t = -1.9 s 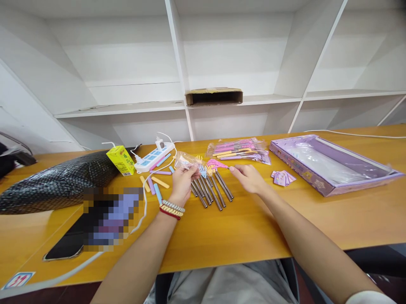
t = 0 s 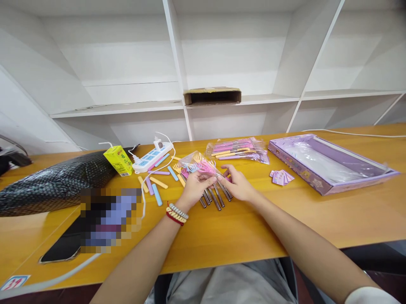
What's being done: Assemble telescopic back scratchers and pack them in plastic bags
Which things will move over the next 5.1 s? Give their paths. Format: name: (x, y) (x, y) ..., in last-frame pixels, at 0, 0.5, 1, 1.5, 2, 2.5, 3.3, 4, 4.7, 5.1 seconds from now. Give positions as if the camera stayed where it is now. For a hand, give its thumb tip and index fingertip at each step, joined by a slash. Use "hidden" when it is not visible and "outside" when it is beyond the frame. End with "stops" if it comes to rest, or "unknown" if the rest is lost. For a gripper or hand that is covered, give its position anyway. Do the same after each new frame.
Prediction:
pink back scratcher: (218, 175) (211, 175) (199, 169) stops
clear plastic bag: (195, 164) (193, 166) (182, 161) (177, 159) (183, 161) (195, 162) (195, 164) (193, 163) (196, 164) (192, 161)
left hand: (218, 179)/(215, 177) (209, 171)/(210, 172) (198, 165)/(198, 167) (203, 168)/(203, 167) (200, 167)/(202, 169) (217, 178)/(218, 180) (217, 178)/(219, 184) (211, 173)/(214, 182) (214, 178)/(216, 185) (215, 177)/(215, 183)
right hand: (220, 178)/(221, 170) (218, 184)/(217, 181) (222, 176)/(222, 174) (220, 182)/(217, 172) (221, 186)/(219, 174) (219, 192)/(217, 171) (221, 188)/(217, 177) (220, 190)/(217, 177) (219, 191)/(223, 189) (217, 194)/(220, 192)

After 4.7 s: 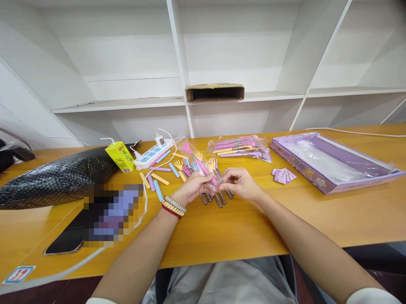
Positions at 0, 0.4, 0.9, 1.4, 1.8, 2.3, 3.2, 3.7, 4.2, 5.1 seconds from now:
pink back scratcher: (201, 165) (199, 164) (202, 165) (208, 160) (211, 157) (221, 157) (224, 157) (224, 155) (227, 158) (232, 155)
clear plastic bag: (197, 160) (193, 157) (197, 158) (205, 155) (206, 146) (222, 150) (225, 148) (227, 146) (230, 150) (236, 147)
left hand: (215, 175)/(218, 182) (216, 174)/(217, 180) (221, 178)/(222, 183) (223, 181)/(219, 174) (222, 181)/(221, 171) (220, 178)/(222, 173) (220, 179)/(217, 176) (219, 176)/(219, 183) (220, 176)/(218, 179) (221, 177)/(218, 189)
right hand: (220, 188)/(224, 186) (218, 191)/(222, 189) (220, 180)/(222, 183) (222, 178)/(225, 181) (220, 180)/(223, 178) (221, 178)/(224, 188) (220, 181)/(225, 191) (221, 181)/(221, 188) (218, 186)/(218, 191) (221, 181)/(221, 188)

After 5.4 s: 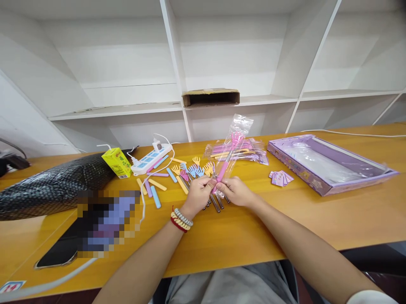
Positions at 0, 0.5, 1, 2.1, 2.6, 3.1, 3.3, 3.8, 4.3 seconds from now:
pink back scratcher: (227, 161) (227, 159) (220, 158) (220, 162) (213, 157) (215, 159) stops
clear plastic bag: (230, 153) (231, 149) (220, 147) (221, 155) (216, 150) (219, 154) stops
small purple label card: hidden hidden hidden hidden hidden hidden (276, 177) (273, 172) (269, 161)
left hand: (216, 180)/(214, 193) (216, 180)/(214, 192) (214, 178)/(213, 189) (217, 182)/(219, 180) (209, 177)/(208, 174) (207, 177)/(207, 171) (207, 177)/(208, 172) (208, 178)/(207, 173) (209, 178)/(208, 175)
right hand: (217, 186)/(218, 192) (218, 187)/(217, 194) (219, 181)/(220, 183) (219, 189)/(222, 192) (241, 170)/(240, 174) (274, 176)/(281, 168) (279, 182)/(283, 175) (272, 172)/(274, 170) (268, 159)/(269, 163)

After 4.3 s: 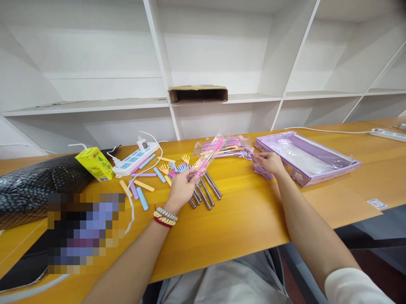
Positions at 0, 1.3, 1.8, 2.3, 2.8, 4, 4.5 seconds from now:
pink back scratcher: (207, 160) (215, 169) (216, 170) (216, 172) stops
clear plastic bag: (209, 155) (222, 165) (222, 167) (222, 168) stops
small purple label card: (257, 158) (253, 148) (251, 150) (251, 154) (248, 157) stops
left hand: (199, 177)/(198, 174) (201, 182)/(203, 178) (203, 183)/(204, 182) stops
right hand: (256, 156)/(256, 160) (252, 149)/(257, 149) (249, 154)/(255, 150) (249, 154)/(252, 153) (248, 160)/(255, 158) (253, 150)/(248, 151) (248, 155)/(245, 153)

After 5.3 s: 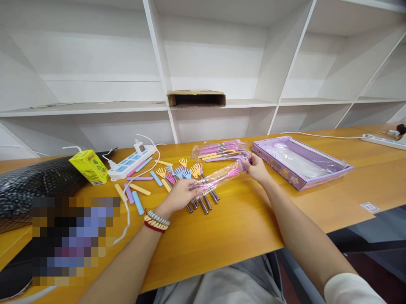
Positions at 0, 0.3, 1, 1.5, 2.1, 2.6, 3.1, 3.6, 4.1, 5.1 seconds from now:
pink back scratcher: (217, 179) (216, 179) (207, 163) (218, 143) (221, 147) (220, 147) (217, 148) stops
clear plastic bag: (221, 177) (220, 176) (210, 162) (221, 143) (223, 147) (223, 147) stops
small purple label card: (244, 164) (244, 162) (242, 158) (243, 136) (238, 143) hidden hidden hidden hidden hidden
left hand: (204, 190)/(203, 190) (204, 187)/(203, 185) (187, 163)/(172, 159) (198, 143)/(200, 143) (206, 149)/(205, 150) (213, 150)/(207, 149) (198, 161)/(195, 151) (190, 186)/(189, 178) (202, 199)/(200, 185) (206, 190)/(200, 203)
right hand: (241, 160)/(247, 163) (242, 161)/(243, 162) (240, 155)/(242, 156) (242, 133)/(243, 134) (238, 142)/(239, 143) (234, 140)/(239, 148) (230, 152)/(228, 153) (211, 188)/(210, 186) (216, 184)/(220, 184) (211, 178)/(209, 181)

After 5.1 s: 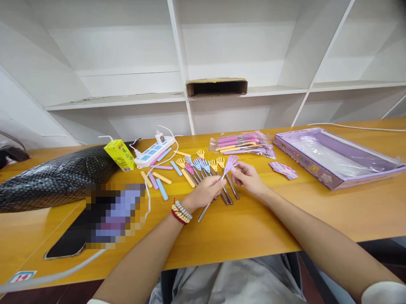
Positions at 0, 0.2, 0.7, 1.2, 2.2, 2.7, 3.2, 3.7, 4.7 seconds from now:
purple-claw metal back scratcher: (217, 188) (220, 184) (233, 170) (239, 167) (245, 163) (243, 164) (246, 162) (247, 161) (256, 163)
purple handle grip: (163, 167) (163, 167) (163, 167) (173, 163) (196, 153) (208, 167) (204, 170) (203, 166) (215, 175)
left hand: (227, 181)/(220, 194) (227, 180)/(222, 190) (218, 174)/(219, 176) (177, 171)/(174, 171) (191, 164)/(192, 157) (204, 170)/(204, 166) (205, 168)/(199, 169) (202, 164)/(199, 170) (214, 171)/(201, 184)
right hand: (232, 170)/(229, 172) (235, 165)/(234, 171) (234, 169)/(230, 171) (239, 163)/(236, 167) (243, 160)/(241, 162) (251, 156)/(243, 162) (253, 154)/(244, 160) (255, 155)/(247, 159) (263, 155)/(260, 152)

